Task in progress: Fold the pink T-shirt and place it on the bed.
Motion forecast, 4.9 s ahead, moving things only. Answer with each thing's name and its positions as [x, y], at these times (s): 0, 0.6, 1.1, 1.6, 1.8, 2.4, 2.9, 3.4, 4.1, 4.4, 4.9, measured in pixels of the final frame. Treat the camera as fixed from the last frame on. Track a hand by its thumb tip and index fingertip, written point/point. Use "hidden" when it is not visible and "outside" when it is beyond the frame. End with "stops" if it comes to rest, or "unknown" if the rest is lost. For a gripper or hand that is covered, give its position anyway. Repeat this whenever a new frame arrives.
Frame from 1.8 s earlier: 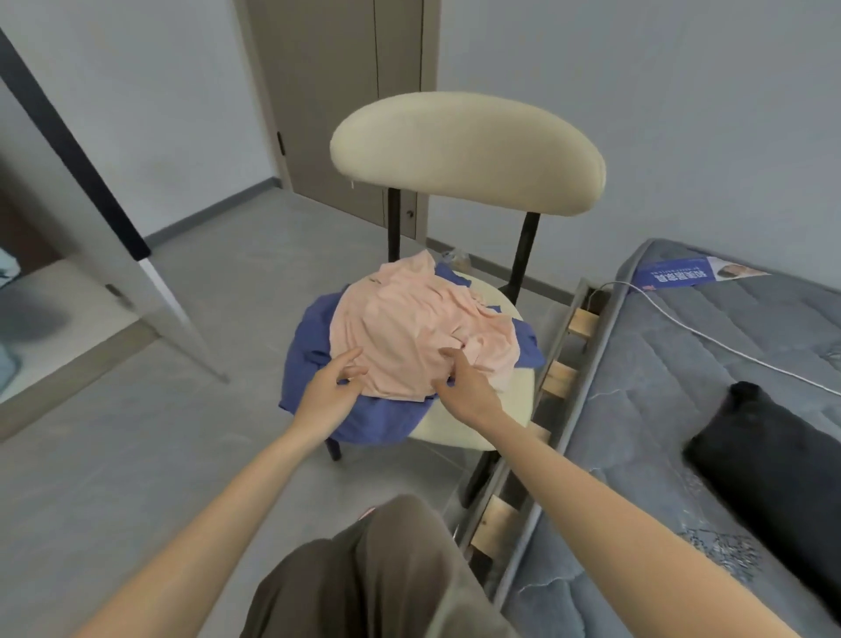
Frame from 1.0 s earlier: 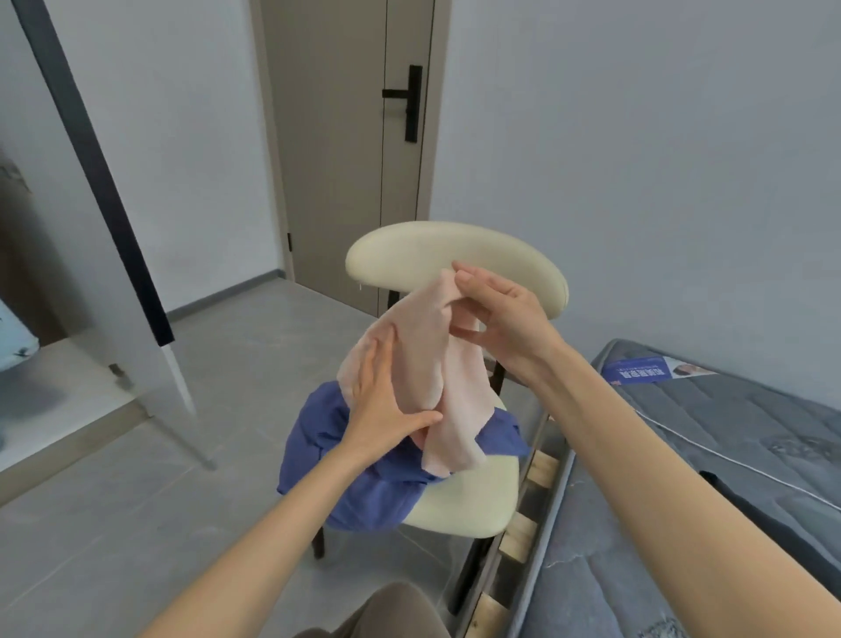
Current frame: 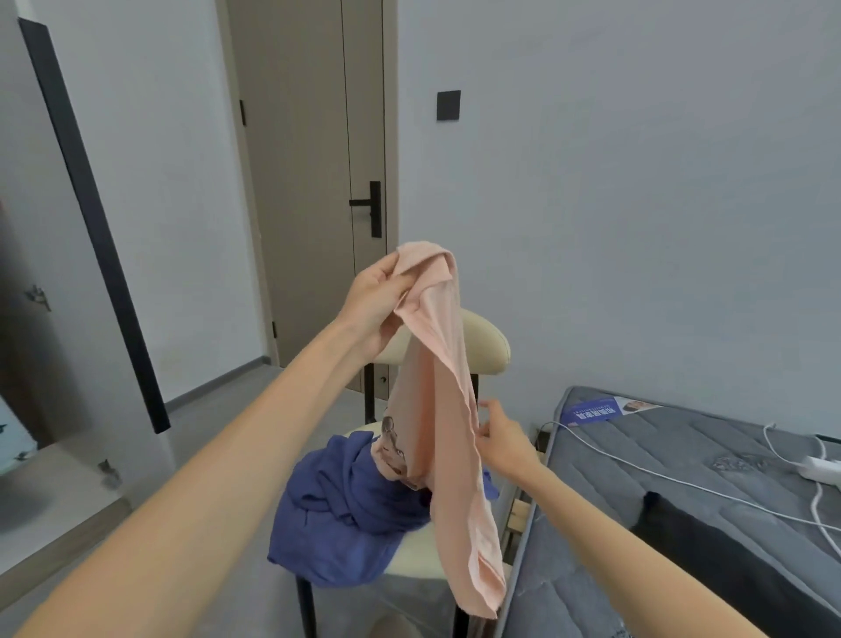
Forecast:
pink T-shirt with cat print: [440, 421] [399, 415] [413, 434] [399, 479] [425, 405] [661, 348] [789, 611] [757, 566] outside outside outside
left hand: [421, 278]/[432, 254] [390, 243]/[396, 230] [282, 304]/[282, 306] [288, 376]/[307, 374] [338, 336]/[351, 311] [563, 118]/[582, 24] [658, 357]/[683, 330] [705, 391]/[668, 341] outside/[596, 599] outside/[544, 621] [516, 622]/[515, 631]
right hand: [471, 429]/[477, 405] [451, 441]/[446, 439] [470, 384]/[489, 385] [523, 449]/[520, 457] [536, 351]/[550, 348] outside outside outside outside outside outside

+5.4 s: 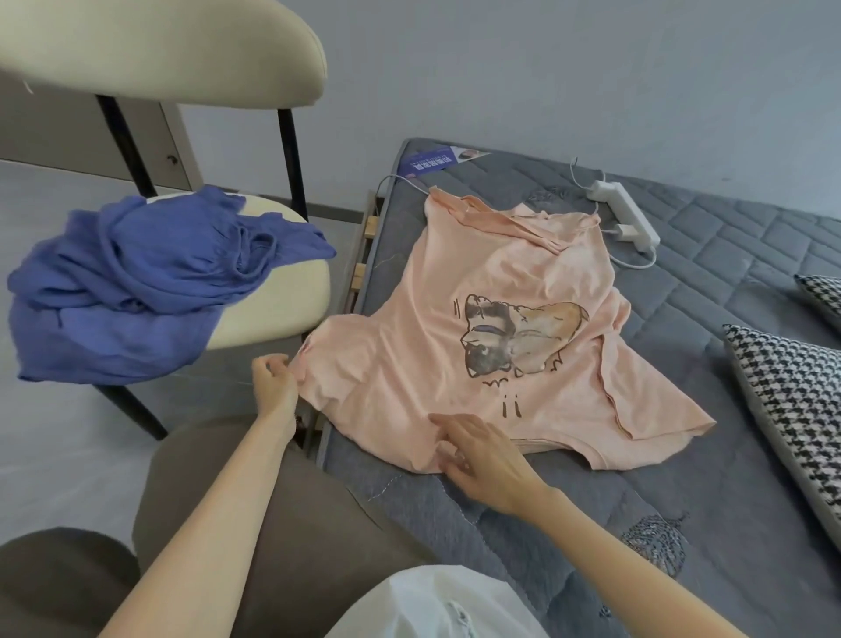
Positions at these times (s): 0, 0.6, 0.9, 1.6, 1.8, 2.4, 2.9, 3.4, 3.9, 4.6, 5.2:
pink T-shirt with cat print: [510, 329] [506, 330] [509, 334] [510, 334] [516, 338] stops
left hand: [275, 354]/[287, 357] [285, 370]/[289, 364] [315, 384]/[308, 364] [507, 460]/[505, 422] [500, 456]/[498, 434] [454, 487]/[505, 438] [459, 472]/[461, 465] [497, 480]/[474, 475] [587, 434]/[598, 406] [592, 461]/[603, 421] [460, 296]/[455, 278]
right hand: [445, 455]/[433, 431] [452, 467]/[448, 471] [516, 437]/[491, 441] [608, 446]/[605, 453] [622, 433]/[635, 465] [635, 510]/[590, 471] [625, 511]/[620, 507] [658, 476]/[644, 458] [749, 421]/[729, 406] [764, 433]/[775, 428] [608, 312]/[618, 308]

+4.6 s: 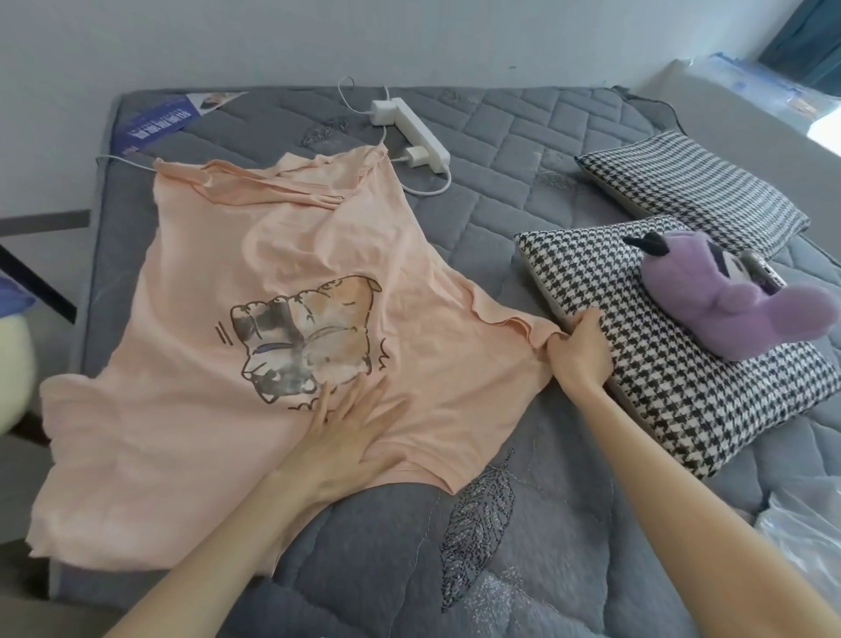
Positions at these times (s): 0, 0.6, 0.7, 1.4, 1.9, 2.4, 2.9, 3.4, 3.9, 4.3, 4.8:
pink T-shirt with cat print: [296, 335] [306, 337] [304, 338] [304, 329] [301, 325] [304, 330] [301, 330] [301, 330] [274, 334] [246, 337] [212, 360]
left hand: [405, 450]/[411, 395] [210, 310]/[198, 286] [218, 302]/[204, 279] [219, 299]/[208, 303] [203, 282]/[207, 273] [277, 364]/[273, 328] [158, 380]/[142, 344] [48, 472]/[100, 472] outside outside outside
right hand: [563, 337]/[570, 328] [391, 268]/[407, 255] [378, 268]/[397, 267] [395, 244]/[398, 253] [397, 256]/[399, 254] [363, 373]/[358, 338] [336, 387]/[321, 363] [120, 433]/[115, 384] [79, 373]/[90, 353] [65, 361]/[60, 376] [49, 346]/[31, 353]

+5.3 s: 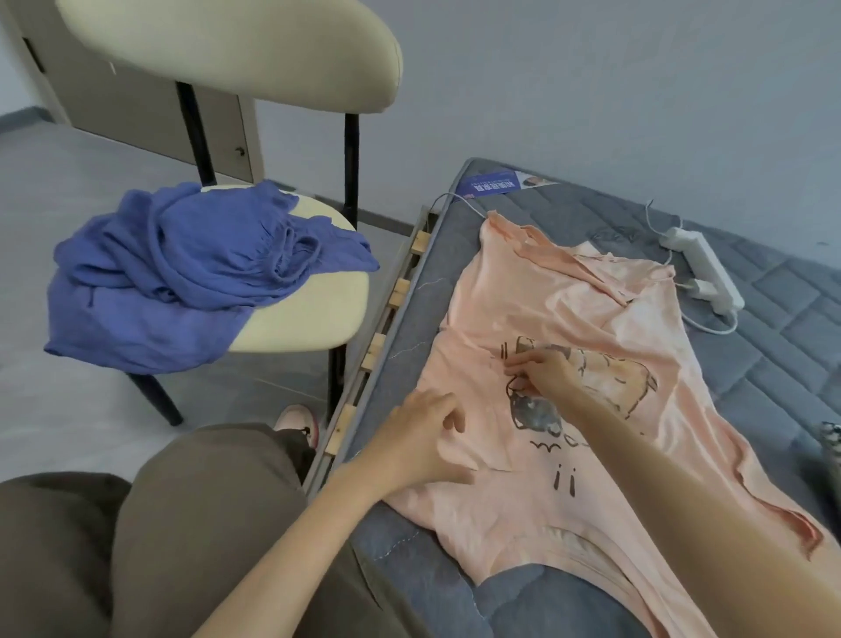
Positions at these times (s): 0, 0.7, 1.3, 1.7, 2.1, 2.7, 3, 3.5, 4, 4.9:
pink T-shirt with cat print: [576, 392] [577, 403] [572, 400] [560, 395] [572, 398] [565, 397] [559, 397] [561, 395] [562, 396] [569, 398]
left hand: [476, 473]/[462, 430] [385, 471]/[392, 472] [563, 442]/[590, 419] [605, 503]/[627, 467] [590, 505]/[622, 468] [591, 482]/[612, 466] [588, 480]/[612, 466] [603, 478]/[616, 464] [670, 475]/[640, 469] [622, 453]/[604, 445]
right hand: [528, 371]/[507, 370] [491, 384]/[504, 388] [717, 477]/[723, 466] [826, 554]/outside outside [738, 441]/[713, 420] [707, 419]/[698, 422] [738, 491]/[740, 468] [780, 591]/[791, 589] [749, 540]/[766, 580]

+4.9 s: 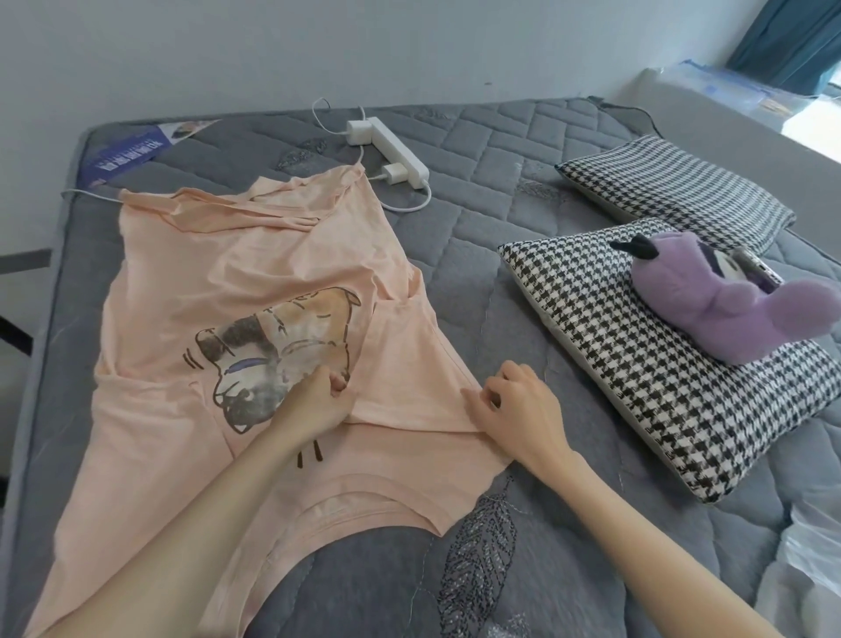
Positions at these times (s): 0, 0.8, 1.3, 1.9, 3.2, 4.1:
pink T-shirt with cat print: [273, 368] [273, 367] [274, 377] [272, 388] [278, 474] [273, 334]
left hand: [355, 383]/[343, 383] [363, 360]/[352, 362] [279, 493]/[266, 412] [199, 630]/[201, 498] outside/[220, 610] [175, 296]/[127, 321]
right hand: [471, 388]/[491, 411] [434, 357]/[431, 326] [404, 459]/[392, 400] [432, 502]/[411, 440] [503, 517]/[498, 533] [388, 267]/[374, 273]

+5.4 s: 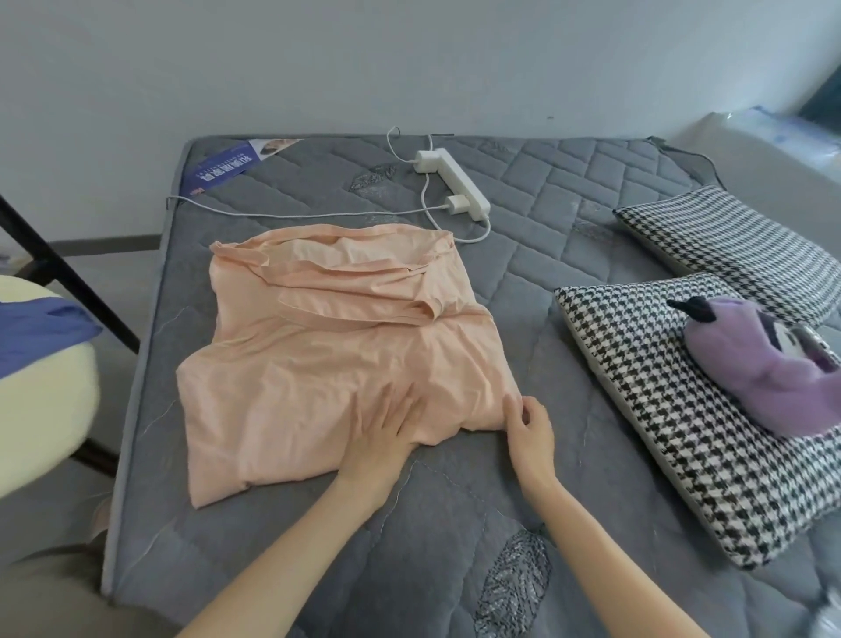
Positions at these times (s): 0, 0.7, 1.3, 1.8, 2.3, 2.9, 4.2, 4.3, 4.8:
pink T-shirt with cat print: [352, 355] [368, 360] [368, 359] [356, 329] [263, 13] [83, 193] [307, 417] [310, 430] [316, 365]
left hand: [398, 464]/[412, 408] [368, 433]/[384, 399] [242, 426]/[222, 444] [196, 349]/[198, 345] unknown
right hand: [511, 396]/[509, 423] [551, 412]/[556, 415] [530, 373]/[540, 384] [516, 320]/[497, 326] outside outside [543, 375]/[570, 394] [540, 417]/[571, 442] [524, 309]/[533, 308]

